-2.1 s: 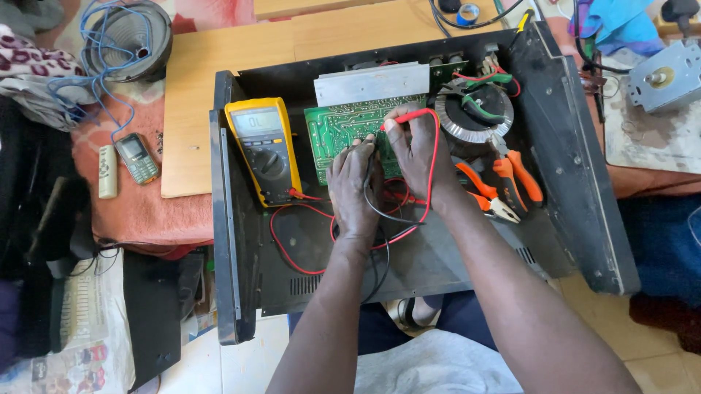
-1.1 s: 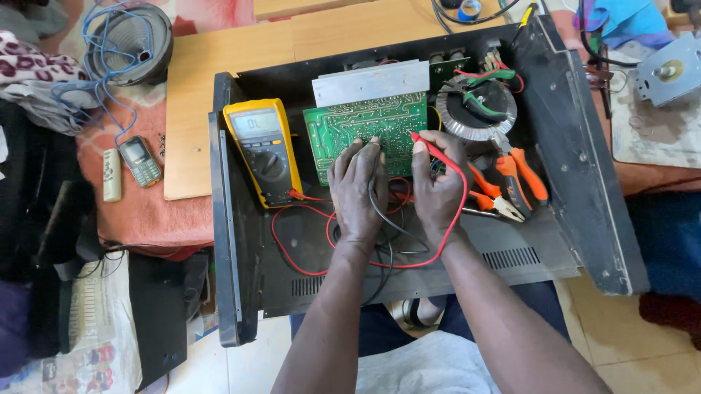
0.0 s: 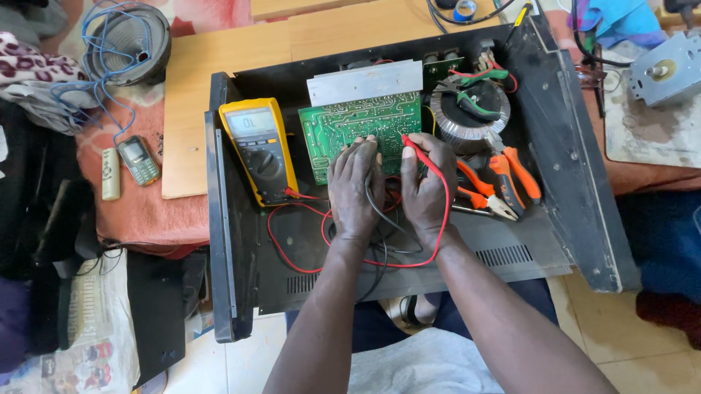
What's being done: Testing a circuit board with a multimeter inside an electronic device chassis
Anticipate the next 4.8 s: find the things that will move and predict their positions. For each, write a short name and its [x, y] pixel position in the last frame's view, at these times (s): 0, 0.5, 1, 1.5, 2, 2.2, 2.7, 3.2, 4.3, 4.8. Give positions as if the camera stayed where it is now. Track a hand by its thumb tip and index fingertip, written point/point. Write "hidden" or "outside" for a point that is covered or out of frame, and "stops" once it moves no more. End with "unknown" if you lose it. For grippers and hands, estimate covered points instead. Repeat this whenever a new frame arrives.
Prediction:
black multimeter probe: [371, 165] [383, 171] [383, 163] [384, 162] stops
left hand: [379, 156]/[375, 145] [389, 160]/[391, 141] [389, 151]/[388, 140] [390, 153]/[383, 150] [392, 153]/[387, 143] stops

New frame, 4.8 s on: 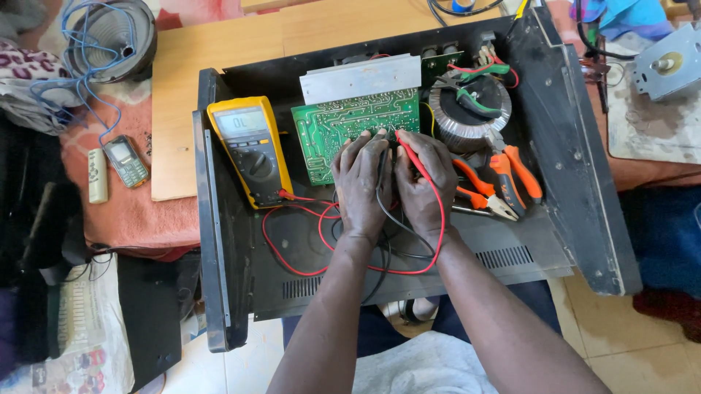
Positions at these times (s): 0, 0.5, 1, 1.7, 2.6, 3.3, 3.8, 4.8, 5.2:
black multimeter probe: [383, 159] [384, 157] [382, 161] [349, 172] [329, 166] stops
left hand: [391, 155]/[388, 145] [391, 156]/[388, 143] [392, 154]/[385, 144] [356, 162]/[349, 155] [333, 160]/[327, 153] stops

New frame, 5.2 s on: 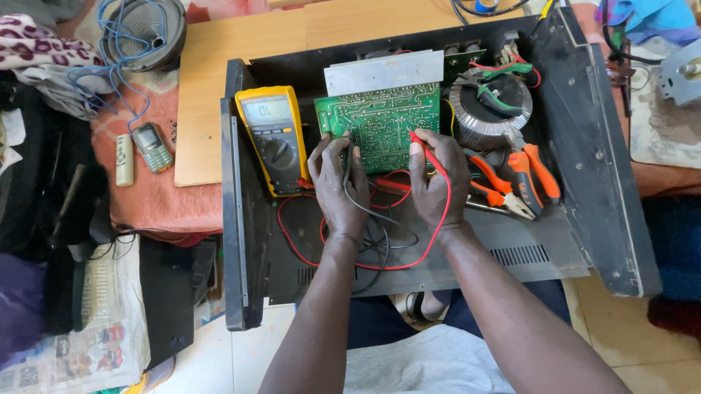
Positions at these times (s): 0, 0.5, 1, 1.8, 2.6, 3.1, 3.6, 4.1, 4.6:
red multimeter probe: [426, 152] [425, 152] [424, 151] [422, 151] [382, 148] [376, 147] [378, 147] [382, 144] [393, 140]
black multimeter probe: [349, 154] [350, 154] [348, 154] [340, 170] [339, 158] [340, 157] [341, 158] [345, 157] [347, 157]
left hand: [355, 150]/[349, 144] [355, 150]/[348, 144] [353, 150]/[346, 144] [345, 164]/[341, 160] [346, 151]/[341, 142] [346, 150]/[341, 138] [350, 151]/[345, 141] [352, 151]/[348, 141] [355, 149]/[352, 131]
right hand: [416, 143]/[417, 131] [415, 143]/[416, 133] [414, 143]/[415, 133] [412, 144]/[414, 135] [370, 142]/[375, 135] [367, 142]/[367, 135] [368, 142]/[368, 133] [373, 139]/[374, 131] [392, 141]/[385, 126]

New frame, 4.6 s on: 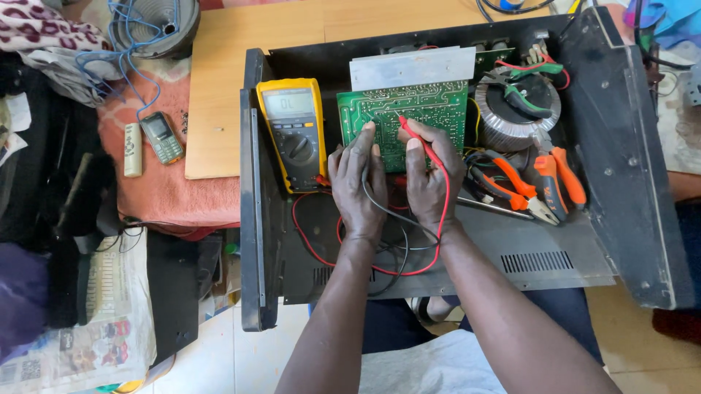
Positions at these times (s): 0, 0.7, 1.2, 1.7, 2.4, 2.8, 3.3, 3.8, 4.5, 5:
red multimeter probe: [417, 138] [410, 141] [404, 143] stops
left hand: [377, 146]/[376, 127] [365, 149]/[362, 136] stops
right hand: [416, 139]/[409, 123] [402, 138]/[404, 132] [403, 143]/[401, 131] stops

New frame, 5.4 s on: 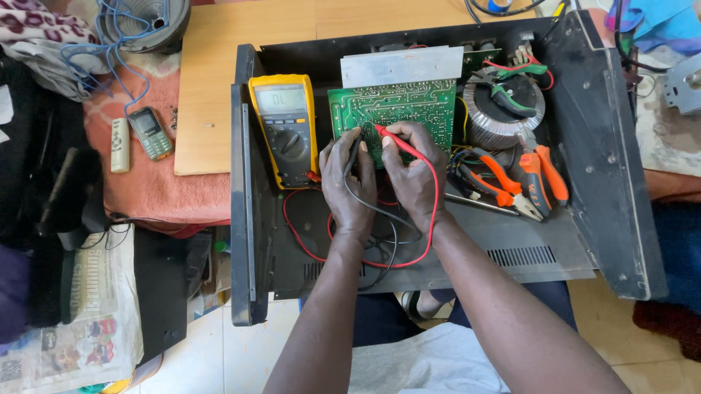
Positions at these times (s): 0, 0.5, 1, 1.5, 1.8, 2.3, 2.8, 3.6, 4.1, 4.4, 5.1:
red multimeter probe: [396, 140] [397, 141] [397, 141] [396, 140] [395, 153] [406, 150] [408, 153] [407, 157] [399, 158] [398, 156] [398, 150]
left hand: [361, 145]/[359, 130] [361, 146]/[359, 130] [361, 145]/[359, 130] [362, 145]/[360, 129] [362, 145]/[360, 129] [353, 144]/[351, 129] [349, 145]/[350, 134] [353, 146]/[351, 133] [353, 148]/[349, 138] [353, 148]/[346, 142] [355, 142]/[349, 124]
right hand: [391, 138]/[390, 128] [391, 138]/[391, 128] [392, 138]/[392, 128] [391, 138]/[391, 127] [387, 149]/[388, 138] [397, 146]/[397, 133] [398, 148]/[399, 139] [400, 154]/[398, 144] [392, 155]/[389, 143] [390, 153]/[387, 141] [391, 153]/[386, 130]

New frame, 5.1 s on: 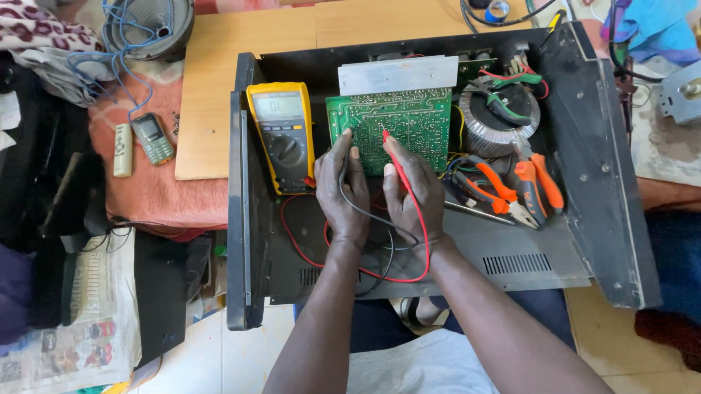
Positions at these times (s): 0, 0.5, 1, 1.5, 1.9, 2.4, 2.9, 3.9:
red multimeter probe: [395, 160] [397, 132] [395, 120] stops
black multimeter probe: [345, 163] [347, 160] [348, 145] [348, 137] stops
left hand: [353, 151]/[348, 133] [352, 154]/[349, 134] [358, 134]/[352, 120] stops
right hand: [389, 163]/[383, 140] [396, 135]/[394, 120] [393, 120]/[395, 111] stops

